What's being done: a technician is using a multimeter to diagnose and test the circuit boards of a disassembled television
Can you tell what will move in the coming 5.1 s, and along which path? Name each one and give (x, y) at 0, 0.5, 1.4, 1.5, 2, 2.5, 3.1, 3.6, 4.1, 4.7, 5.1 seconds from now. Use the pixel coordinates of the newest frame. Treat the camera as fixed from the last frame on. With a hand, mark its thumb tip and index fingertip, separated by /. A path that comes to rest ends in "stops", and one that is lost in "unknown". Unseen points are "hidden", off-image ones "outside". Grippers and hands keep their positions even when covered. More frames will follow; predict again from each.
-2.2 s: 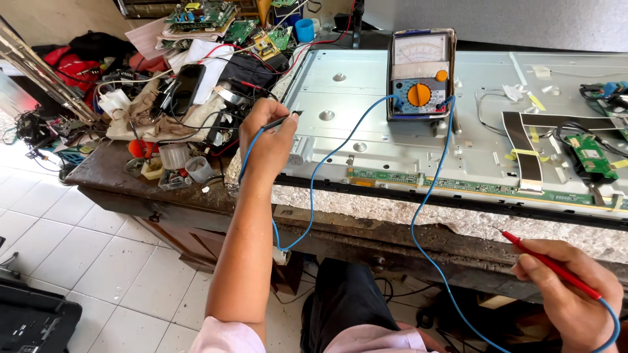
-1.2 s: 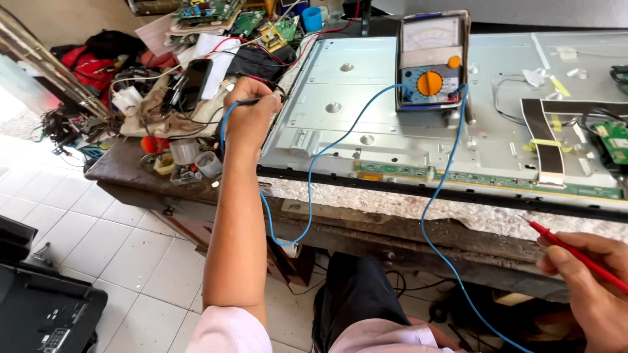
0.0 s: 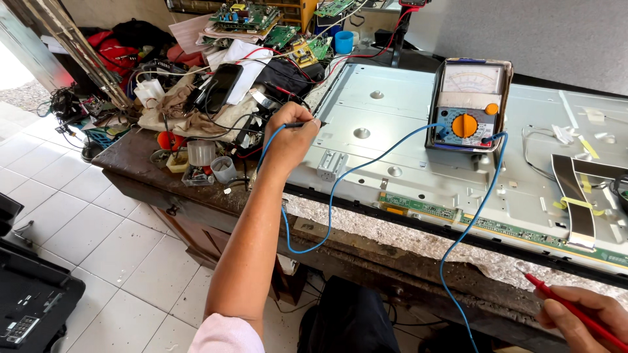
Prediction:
black multimeter probe with blue lead: (304, 124) (294, 199) (312, 206) (311, 204) (290, 208) (344, 100) (324, 75) (216, 26) (259, 142) (260, 158) (258, 152)
red multimeter probe with blue lead: (575, 310) (563, 316) (554, 326) (547, 324) (541, 328) (553, 334) (512, 310) (514, 304) (515, 300) (517, 292) (512, 297)
left hand: (314, 123)/(311, 124) (304, 193)/(301, 193) (320, 214)/(315, 194) (314, 214)/(314, 194) (301, 213)/(298, 202) (362, 98)/(363, 98) (330, 72)/(329, 78) (224, 13)/(231, 17) (265, 133)/(269, 137) (265, 151)/(265, 154) (270, 148)/(269, 150)
right hand: (548, 304)/(554, 292) (537, 305)/(543, 293) (526, 315)/(529, 302) (521, 314)/(525, 302) (516, 321)/(519, 309) (528, 326)/(528, 314) (501, 310)/(503, 302) unknown

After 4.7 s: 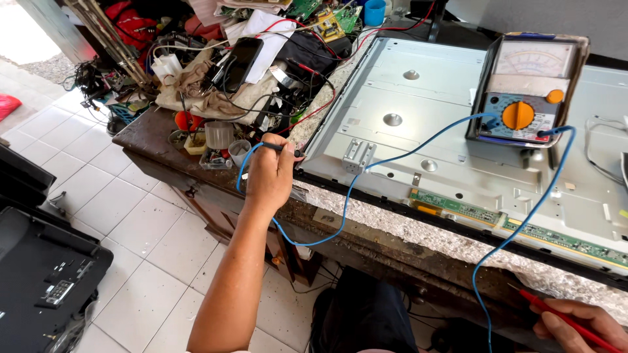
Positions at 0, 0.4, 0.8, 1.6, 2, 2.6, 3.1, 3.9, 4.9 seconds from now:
red multimeter probe with blue lead: (566, 321) (559, 325) outside (521, 113) (516, 109) outside (421, 333) (411, 329) outside
left hand: (289, 145)/(289, 148) (295, 142)/(294, 144) (299, 148)/(295, 148) (320, 184)/(299, 160) (334, 202)/(301, 170) outside/(495, 301) (435, 324)/(452, 322) (425, 342)/(437, 340) outside
right hand: (546, 314)/(545, 303) (536, 319)/(538, 307) outside (526, 122)/(518, 105) (523, 116)/(533, 116) outside/(503, 351) outside outside outside

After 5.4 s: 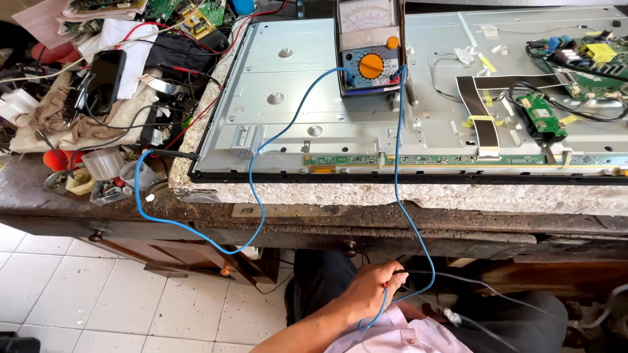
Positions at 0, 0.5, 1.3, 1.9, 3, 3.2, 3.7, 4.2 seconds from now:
red multimeter probe with blue lead: (387, 283) (355, 294) (320, 195) (321, 191) (322, 183) stops
black power cord: (471, 282) (487, 278) (502, 274) (515, 279) (513, 275) (518, 272) (522, 279) (538, 274)
left hand: (408, 276)/(399, 283) (373, 292)/(360, 284) (334, 182)/(333, 181) (335, 180)/(333, 181) (336, 175)/(336, 173) stops

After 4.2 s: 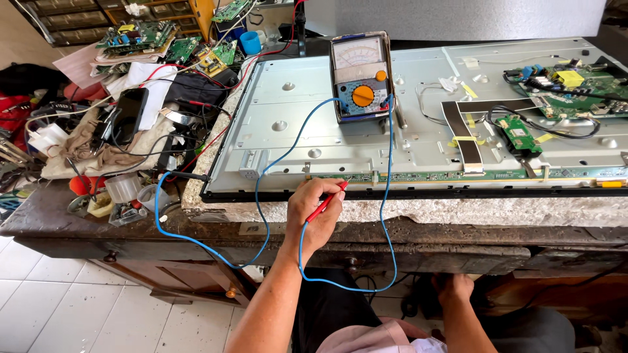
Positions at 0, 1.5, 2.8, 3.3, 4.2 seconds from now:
right hand: (451, 266)/(453, 263) (445, 284)/(437, 276) (440, 287)/(446, 285) (439, 286)/(447, 287) (452, 267)/(451, 260)

